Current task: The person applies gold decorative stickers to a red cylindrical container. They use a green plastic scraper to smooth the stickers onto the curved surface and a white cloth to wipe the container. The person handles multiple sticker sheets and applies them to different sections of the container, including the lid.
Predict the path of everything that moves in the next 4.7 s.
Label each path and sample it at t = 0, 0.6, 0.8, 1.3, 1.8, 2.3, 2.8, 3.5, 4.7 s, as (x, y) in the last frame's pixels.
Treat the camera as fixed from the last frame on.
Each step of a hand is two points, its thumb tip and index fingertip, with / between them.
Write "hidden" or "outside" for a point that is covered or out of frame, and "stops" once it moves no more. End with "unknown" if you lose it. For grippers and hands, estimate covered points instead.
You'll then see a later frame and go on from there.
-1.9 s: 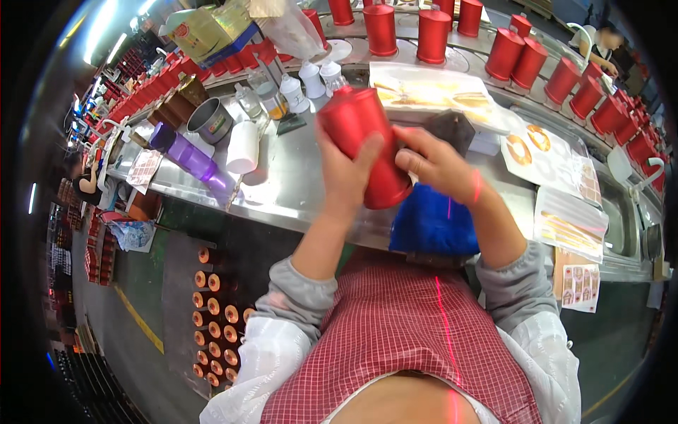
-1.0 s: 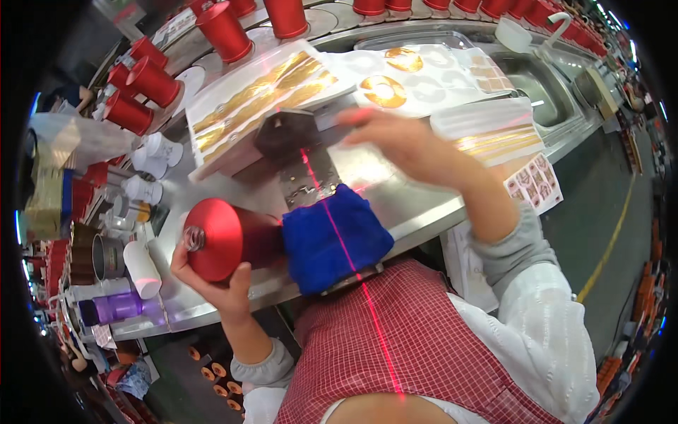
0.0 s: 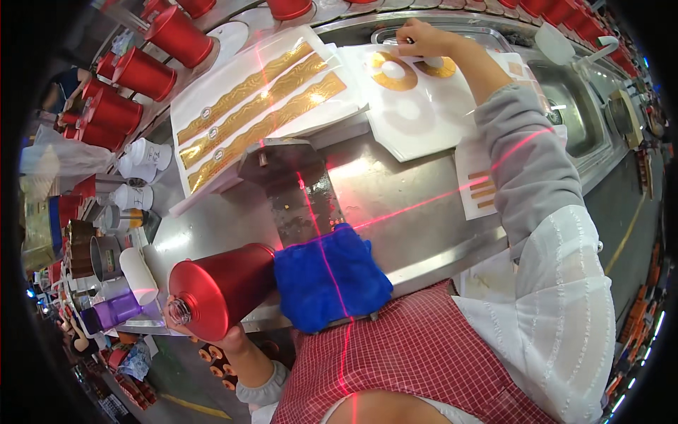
red cylindrical bottle: (222, 286) (223, 286) (223, 289) (229, 294) (219, 311) (219, 303) (218, 301) (215, 300) (213, 293)
gold ring-shaped sticker: (393, 71) (390, 57) (417, 38) (332, 87) (238, 301) (237, 296) (227, 292) (220, 293) (216, 284)
left hand: (229, 325)/(164, 302) (234, 333)/(166, 294) (236, 333)/(170, 293) (270, 314)/(188, 269) (215, 348)/(182, 280) (195, 304)/(188, 300) (204, 316)/(184, 281) (204, 319)/(182, 269) (211, 321)/(182, 264)
right hand: (392, 57)/(404, 48) (402, 41)/(406, 38) (423, 32)/(425, 31) (348, 42)/(340, 45) (236, 273)/(246, 273) (238, 304)/(224, 270) (222, 283)/(210, 248) (218, 297)/(203, 244) (212, 280)/(201, 235)

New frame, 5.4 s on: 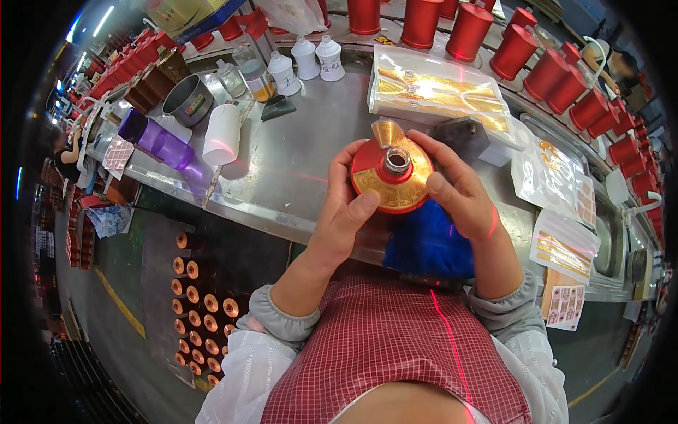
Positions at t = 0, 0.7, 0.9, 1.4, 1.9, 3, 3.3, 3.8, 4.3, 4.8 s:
left hand: (380, 192)/(364, 142) (373, 137)/(385, 128) (384, 134)/(381, 132) (354, 136)/(366, 120) (372, 187)/(367, 141) (373, 181)/(370, 139) (388, 192)/(372, 140) (418, 239)/(405, 207) (405, 220)/(411, 211) (399, 212)/(391, 194)
right hand: (424, 178)/(412, 136) (421, 190)/(414, 135) (422, 182)/(413, 130) (421, 171)/(414, 147) (417, 183)/(414, 145) (419, 182)/(413, 143) (412, 192)/(411, 144) (417, 191)/(418, 148) (411, 181)/(418, 152) (418, 170)/(413, 152)

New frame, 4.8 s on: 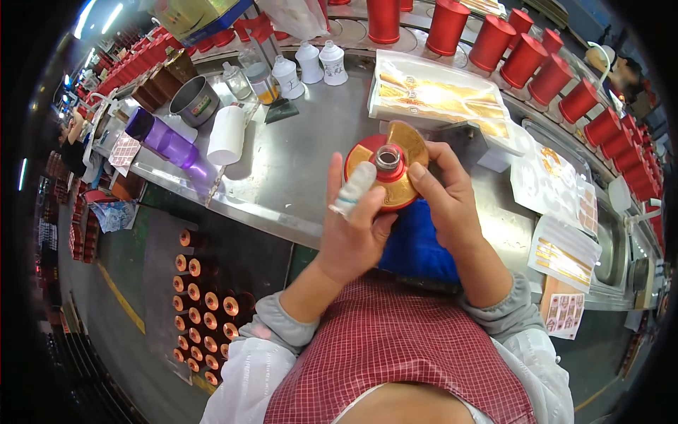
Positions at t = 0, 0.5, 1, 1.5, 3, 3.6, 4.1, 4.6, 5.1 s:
red cylindrical bottle: (382, 180) (385, 180) (385, 170) (388, 167) (389, 167) (388, 162) stops
gold ring-shaped sticker: (391, 172) (392, 168) (387, 164) (389, 162) (388, 156) stops
green plastic scraper: hidden hidden hidden hidden hidden hidden (397, 174) (427, 216) (438, 149)
left hand: (393, 211)/(383, 192) (399, 209)/(358, 160) (388, 177)/(355, 128) (395, 182)/(364, 139) (379, 158)/(364, 123) (401, 202)/(402, 192) (412, 195)/(353, 119) (410, 195)/(355, 119) (405, 200)/(411, 189)
right hand: (412, 169)/(407, 152) (411, 174)/(414, 149) (411, 159)/(411, 148) (409, 148)/(407, 138) (415, 215)/(422, 158) (424, 213)/(424, 158) (432, 188)/(429, 175) (441, 207)/(438, 190) (442, 135)/(435, 128)

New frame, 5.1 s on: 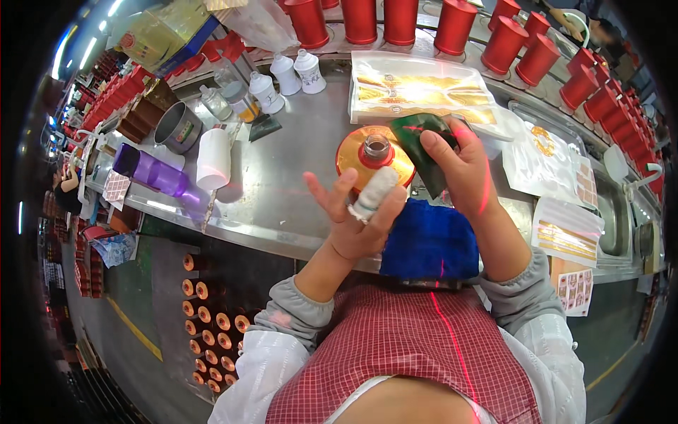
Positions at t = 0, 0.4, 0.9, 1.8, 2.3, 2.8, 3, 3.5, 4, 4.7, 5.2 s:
red cylindrical bottle: (375, 167) (376, 162) (379, 172) (357, 184) (354, 181) (349, 193) (347, 197) (374, 202) (368, 198) (371, 202) (373, 201)
gold ring-shaped sticker: (375, 159) (376, 157) (380, 166) (345, 170) (348, 165) (342, 174) (340, 178) (373, 196) (367, 191) (372, 198) (376, 196)
green plastic scraper: (424, 148) (427, 146) (434, 114) (381, 109) (375, 123) (374, 133) (379, 143) (416, 179) (421, 136) (376, 147) (363, 134)
left hand: (397, 204)/(401, 194) (411, 224)/(400, 193) (399, 203)/(350, 133) (348, 204)/(317, 134) (362, 201)/(346, 122) (374, 201)/(357, 115) (352, 201)/(337, 114) (369, 245)/(348, 209) (388, 222)/(336, 161) (384, 228)/(353, 163) (375, 230)/(365, 157)
right hand: (425, 134)/(418, 127) (429, 132)/(429, 109) (417, 112)/(422, 86) (375, 128)/(382, 98) (373, 143)/(378, 114) (378, 145)/(382, 113) (380, 146)/(385, 116) (413, 172)/(415, 141) (407, 145)/(408, 116) (381, 138)/(364, 110) (358, 144)/(336, 118)

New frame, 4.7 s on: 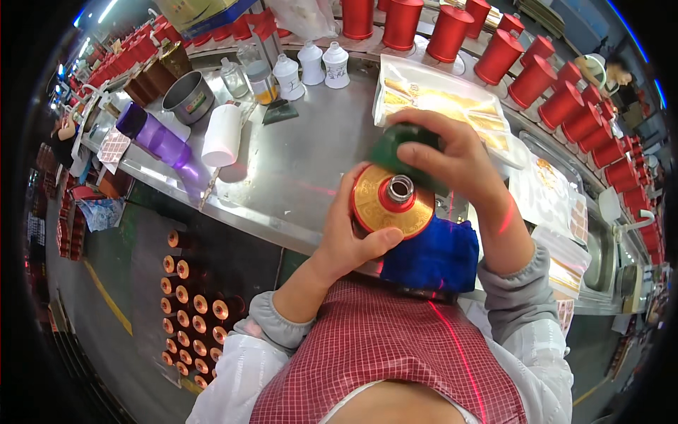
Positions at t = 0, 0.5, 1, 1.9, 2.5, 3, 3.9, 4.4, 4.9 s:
red cylindrical bottle: (391, 205) (393, 205) (393, 203) (386, 204) (388, 205) (370, 186) (377, 200) (380, 199) (385, 194)
gold ring-shaped sticker: (393, 201) (397, 200) (398, 200) (388, 199) (387, 196) (371, 174) (379, 197) (384, 192) (389, 186)
green plastic scraper: (406, 153) (396, 138) (369, 140) (436, 201) (434, 197) (426, 201) (360, 149) (433, 140) (459, 209)
left hand: (403, 232)/(377, 164) (395, 233)/(389, 161) (388, 229)/(398, 166) (382, 228)/(385, 157) (400, 247)/(415, 236) (383, 239)/(338, 157) (383, 243)/(360, 154) (389, 242)/(354, 153) (395, 228)/(372, 185)
right hand: (412, 145)/(400, 115) (390, 146)/(372, 117) (373, 146)/(355, 125) (448, 190)/(454, 152) (442, 188)/(440, 157) (430, 197)/(427, 166) (356, 140)/(338, 114) (430, 143)/(428, 127) (452, 215)/(449, 186)

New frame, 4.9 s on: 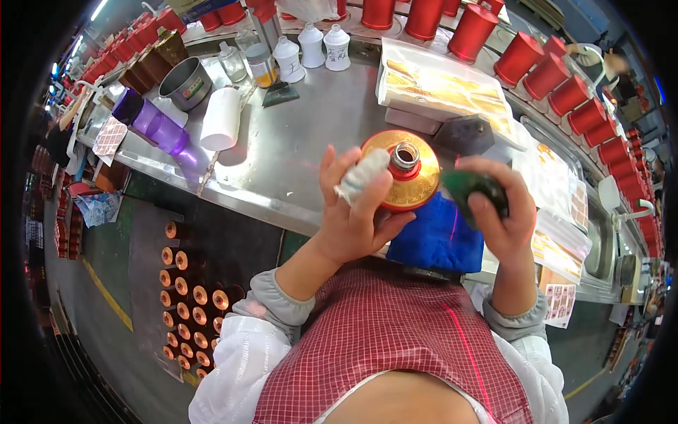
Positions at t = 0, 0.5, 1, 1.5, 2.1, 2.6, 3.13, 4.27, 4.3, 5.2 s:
red cylindrical bottle: (397, 178) (397, 170) (460, 202) (462, 193) (418, 170) (419, 169) (451, 194) (467, 197) stops
green plastic scraper: (474, 193) hidden hidden hidden hidden hidden hidden hidden hidden (505, 184)
gold Chinese-character sticker: hidden hidden hidden hidden (563, 299) (564, 299) hidden (470, 190) stops
left hand: (406, 212)/(386, 168) (403, 224)/(357, 124) (481, 169)/(468, 159) (469, 169)/(456, 144) (423, 138)/(419, 136) (424, 138)/(423, 135) (447, 164)/(443, 155) (477, 188)/(444, 138) stops
right hand: (466, 199)/(464, 169) (414, 221)/(429, 155) (487, 199)/(486, 174) (563, 237)/(564, 217) (565, 312)/(557, 317) (568, 311)/(567, 313) (565, 162)/(567, 162) (504, 147)/(509, 144) (501, 154)/(508, 150) (484, 184)/(498, 175)

